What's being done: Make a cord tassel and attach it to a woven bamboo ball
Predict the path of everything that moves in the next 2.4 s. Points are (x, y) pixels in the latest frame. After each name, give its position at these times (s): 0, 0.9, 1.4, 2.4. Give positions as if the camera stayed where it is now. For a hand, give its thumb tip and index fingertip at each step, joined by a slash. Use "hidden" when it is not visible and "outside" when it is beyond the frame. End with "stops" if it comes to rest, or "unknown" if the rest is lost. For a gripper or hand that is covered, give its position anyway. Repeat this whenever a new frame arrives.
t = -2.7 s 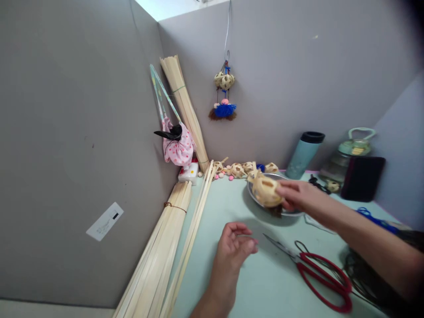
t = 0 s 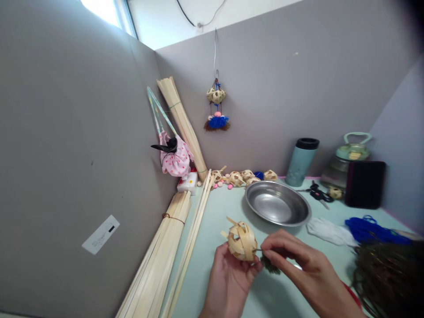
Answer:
woven bamboo ball with dark tassel: (242, 242) (247, 243) (244, 242) (262, 249)
left hand: (230, 239)/(242, 236) (234, 242)/(245, 235) (231, 241)/(244, 235) (239, 244)/(246, 256)
right hand: (263, 250)/(262, 259) (263, 250)/(259, 252) (260, 252)/(252, 247) (265, 250)/(260, 239)

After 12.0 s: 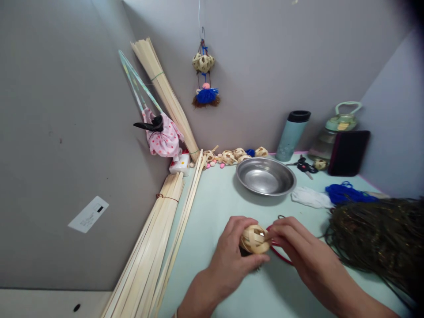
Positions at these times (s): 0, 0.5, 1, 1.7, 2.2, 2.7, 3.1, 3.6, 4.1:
woven bamboo ball with dark tassel: (255, 240) (252, 234) (256, 226) (255, 229) (257, 224) (264, 232) (270, 233) (277, 226) (277, 231)
left hand: (268, 260)/(260, 226) (260, 250)/(253, 220) (252, 253)/(278, 228) (249, 242)/(254, 214) (246, 227)/(246, 241) (258, 237)/(258, 237) (263, 246)/(262, 242) (256, 235)/(259, 238) (264, 239)/(257, 239)
right hand: (279, 239)/(268, 240) (275, 229)/(271, 232) (262, 247)/(256, 241) (259, 244)/(261, 249) (264, 238)/(263, 243) (259, 251)/(252, 237) (268, 246)/(262, 219) (281, 228)/(268, 231) (278, 237)/(263, 229)

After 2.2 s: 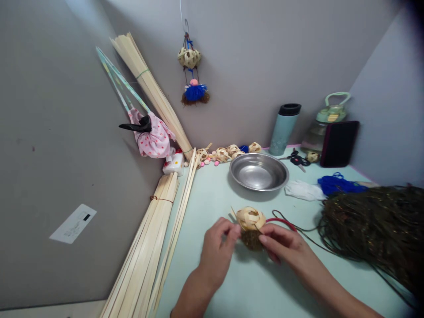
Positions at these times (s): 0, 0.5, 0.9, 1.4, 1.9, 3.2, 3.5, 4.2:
woven bamboo ball with dark tassel: (250, 221) (257, 229) (263, 229) (269, 223) (269, 228) (265, 230) (269, 224) (268, 223)
left hand: (238, 226)/(240, 239) (251, 235)/(251, 234) (256, 243)/(255, 239) (249, 233)/(252, 235) (256, 237)/(250, 237) (259, 244)/(253, 244) (256, 244)/(257, 244) (252, 233)/(244, 238)
right hand: (257, 235)/(256, 240) (252, 249)/(246, 234) (260, 243)/(256, 216) (272, 225)/(261, 227) (269, 234)/(256, 226) (268, 234)/(254, 227) (274, 227)/(262, 231) (270, 223)/(258, 224)

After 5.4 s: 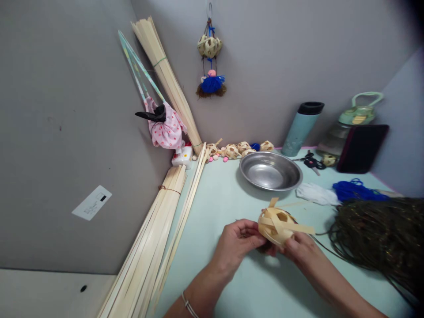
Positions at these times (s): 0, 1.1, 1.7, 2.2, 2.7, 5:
woven bamboo ball with dark tassel: (276, 227) (275, 224) (276, 224) (273, 232) (270, 224) (240, 142)
left hand: (272, 239)/(266, 232) (272, 242)/(261, 232) (270, 242)/(258, 239) (258, 227)/(248, 224) (272, 241)/(258, 219) (239, 211)/(238, 208)
right hand: (278, 233)/(261, 227) (284, 222)/(262, 220) (288, 222)/(259, 219) (278, 238)/(256, 225) (267, 237)/(266, 208) (245, 142)/(249, 138)

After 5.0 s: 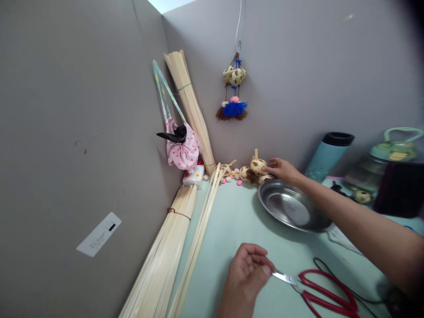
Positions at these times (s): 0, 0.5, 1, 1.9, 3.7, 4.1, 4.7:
red-handled scissors: (310, 288) (310, 288) (322, 304) (317, 294) stops
small bunch of loose bamboo strips: (200, 232) (200, 232) (208, 215) (377, 312) hidden outside outside
single bamboo strip: hidden hidden hidden hidden (147, 266) (308, 287) (361, 289)
left hand: (272, 264)/(266, 254) (264, 262)/(261, 252) (206, 243)/(201, 220) (308, 312)/(300, 299) (127, 296)/(122, 311) outside (280, 317)/outside
right hand: (262, 167)/(267, 163) (330, 193)/(322, 190) (324, 310)/(302, 286) (357, 294)/(339, 292) unknown

